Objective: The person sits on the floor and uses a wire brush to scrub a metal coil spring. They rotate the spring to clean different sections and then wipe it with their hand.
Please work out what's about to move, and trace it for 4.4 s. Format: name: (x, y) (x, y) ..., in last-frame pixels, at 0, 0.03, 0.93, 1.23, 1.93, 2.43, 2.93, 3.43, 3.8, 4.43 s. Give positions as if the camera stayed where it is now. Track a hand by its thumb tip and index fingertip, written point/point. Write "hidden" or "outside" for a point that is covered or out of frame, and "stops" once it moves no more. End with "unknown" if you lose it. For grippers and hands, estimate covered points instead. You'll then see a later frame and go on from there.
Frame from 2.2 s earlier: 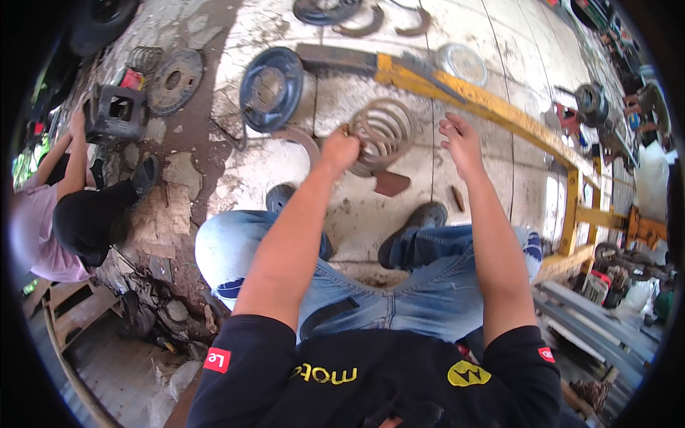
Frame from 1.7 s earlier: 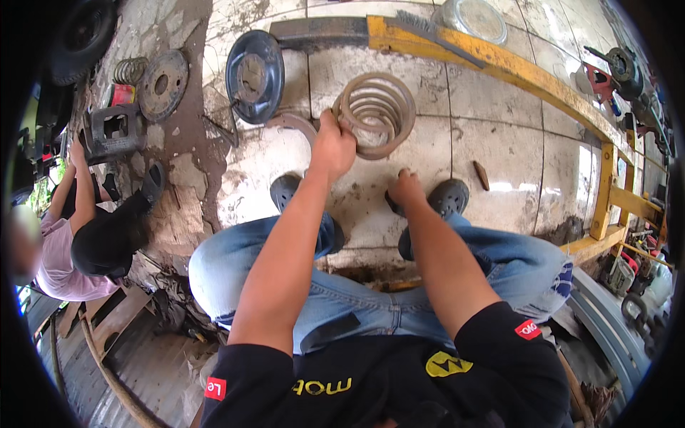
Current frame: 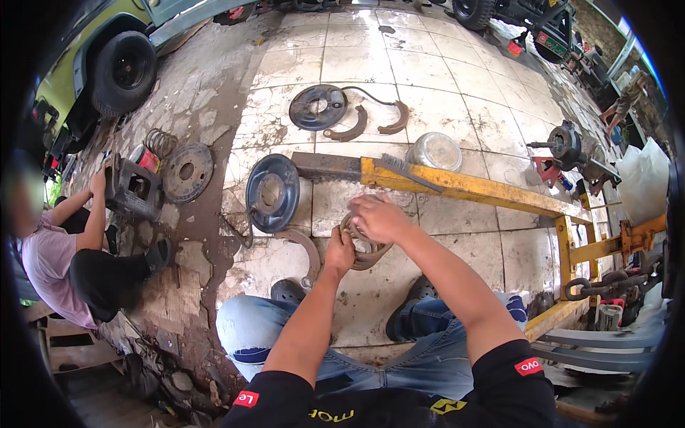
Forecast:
reddish-brown piece of sandpaper: hidden hidden (351, 204) (372, 202) (372, 227) (362, 224) (367, 233) (361, 242) (351, 240) (377, 212)
right hand: (357, 216)/(356, 204) (360, 213)/(359, 201) (361, 211)/(364, 199) (382, 207)/(383, 193) (371, 206)/(371, 217) (371, 227)/(372, 225) (379, 237)/(377, 233) (380, 252)/(366, 239) (378, 246)/(362, 240) (399, 217)/(394, 198)

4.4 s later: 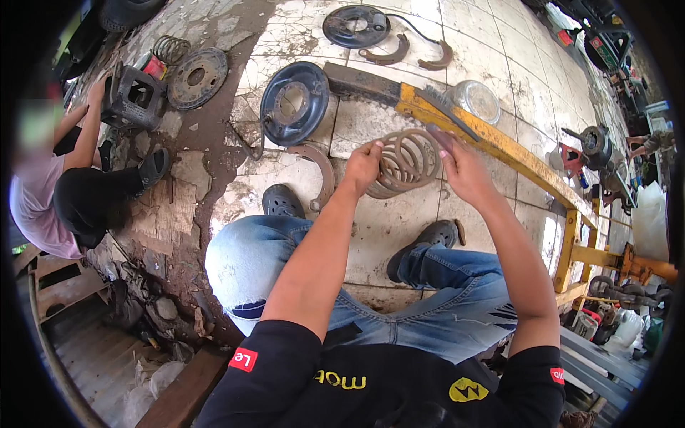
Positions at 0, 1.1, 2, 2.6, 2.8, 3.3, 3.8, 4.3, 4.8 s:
reddish-brown piece of sandpaper: (440, 138) (389, 140) (392, 124) (421, 118) (424, 120) (433, 126) (434, 134) (436, 139) (418, 118)
left hand: (379, 142)/(388, 150) (386, 162)/(393, 170) (381, 160)/(385, 170) (382, 161)/(387, 170) (383, 161)/(389, 170) (379, 149)/(379, 155) stops
right hand: (442, 152)/(439, 131) (411, 147)/(391, 133) (416, 142)/(398, 124) (428, 138)/(415, 121) (435, 145)/(419, 123) (447, 160)/(432, 122) (450, 170)/(438, 131) (446, 171)/(435, 136) (427, 138)/(416, 115)

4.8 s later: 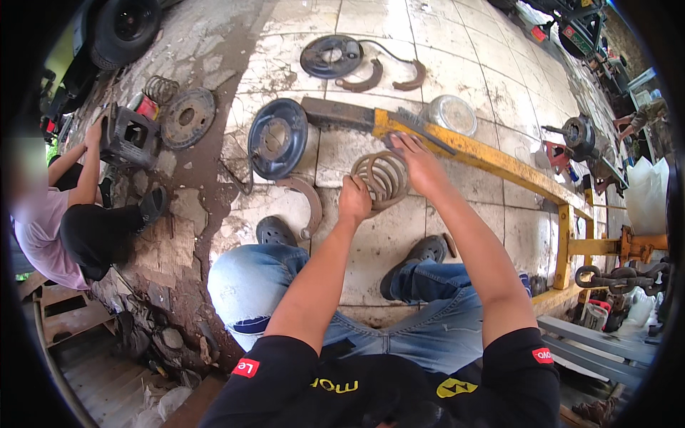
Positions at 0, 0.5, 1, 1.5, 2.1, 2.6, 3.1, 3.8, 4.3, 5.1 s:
reddish-brown piece of sandpaper: (392, 141) (385, 146) (380, 141) (424, 155) (414, 162) (419, 170) (421, 181) (387, 165) (397, 157) (385, 167)
right hand: (403, 159)/(390, 139) (403, 160)/(387, 144) (399, 158)/(377, 141) (437, 173)/(415, 148) (423, 181)/(416, 153) (422, 194)/(429, 160) (423, 202)/(426, 172) (388, 169)/(388, 157) (392, 163)/(397, 162) (404, 190)/(387, 181)

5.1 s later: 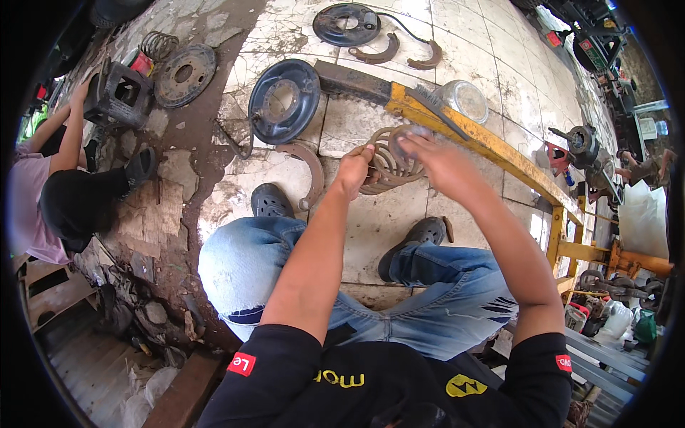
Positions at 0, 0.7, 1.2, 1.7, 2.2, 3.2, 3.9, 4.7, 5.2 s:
rusty metal coil spring: (390, 162) (392, 165) (400, 160) (400, 159) (386, 168) (398, 160) (381, 149) (386, 152) (388, 159)
reddish-brown piece of sandpaper: (405, 143) (395, 138) (422, 113) (430, 122) (388, 135) (448, 140) (446, 165) (427, 169) (426, 172)
left hand: (372, 147)/(381, 154) (372, 146)/(383, 154) (373, 147)/(383, 153) (372, 145)/(380, 151) (368, 146)/(377, 154) (368, 144)/(375, 152) (370, 164)/(384, 163) (369, 123)/(363, 120) (372, 143)/(364, 137)
right hand: (422, 170)/(405, 158) (419, 153)/(391, 145) (424, 139)/(404, 122) (435, 137)/(418, 120) (422, 137)/(403, 123) (452, 160)/(438, 129) (447, 174)/(443, 160) (425, 171)/(422, 156) (434, 155)/(426, 155)

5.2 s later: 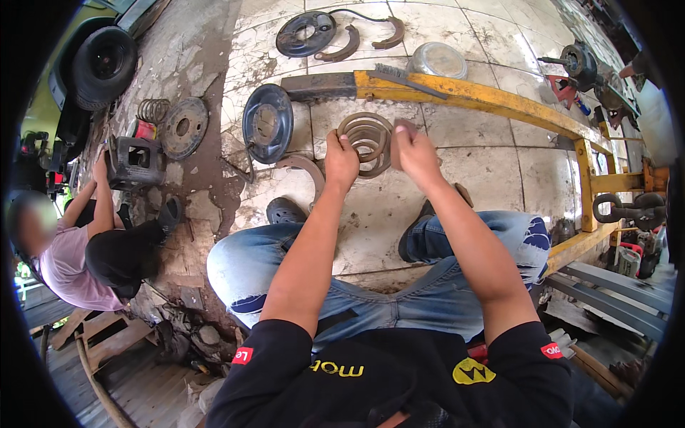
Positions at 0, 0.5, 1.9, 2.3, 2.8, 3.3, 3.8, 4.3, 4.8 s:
reddish-brown piece of sandpaper: (400, 144) (397, 149) (392, 135) (375, 135) (371, 148) (368, 147) (376, 138) (401, 143) (385, 146)
left hand: (342, 136)/(337, 132) (356, 137)/(352, 143) (333, 129)/(344, 141) (324, 133)/(339, 142) (326, 131)/(336, 138) (329, 127)/(342, 137) (329, 130)/(342, 139) stops
right hand: (400, 126)/(396, 129) (404, 123)/(392, 129) (383, 137)/(388, 131) (364, 143)/(369, 134) (368, 159)/(370, 137) (369, 150)/(370, 130) (374, 138)/(378, 128) (409, 119)/(397, 128) (396, 122)/(382, 127)

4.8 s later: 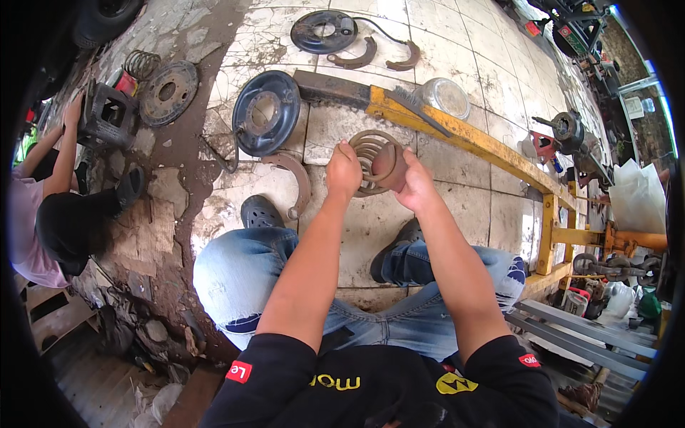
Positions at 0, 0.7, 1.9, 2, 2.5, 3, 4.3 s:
reddish-brown piece of sandpaper: (387, 168) (416, 164) (401, 166) (413, 146) (415, 148) (405, 143) (373, 123)
right hand: (406, 148)/(388, 149) (419, 149)/(410, 153) (399, 183)/(385, 167) (408, 168)/(393, 151) (417, 164)/(397, 142) (414, 163)/(392, 142) (406, 136)/(380, 123)

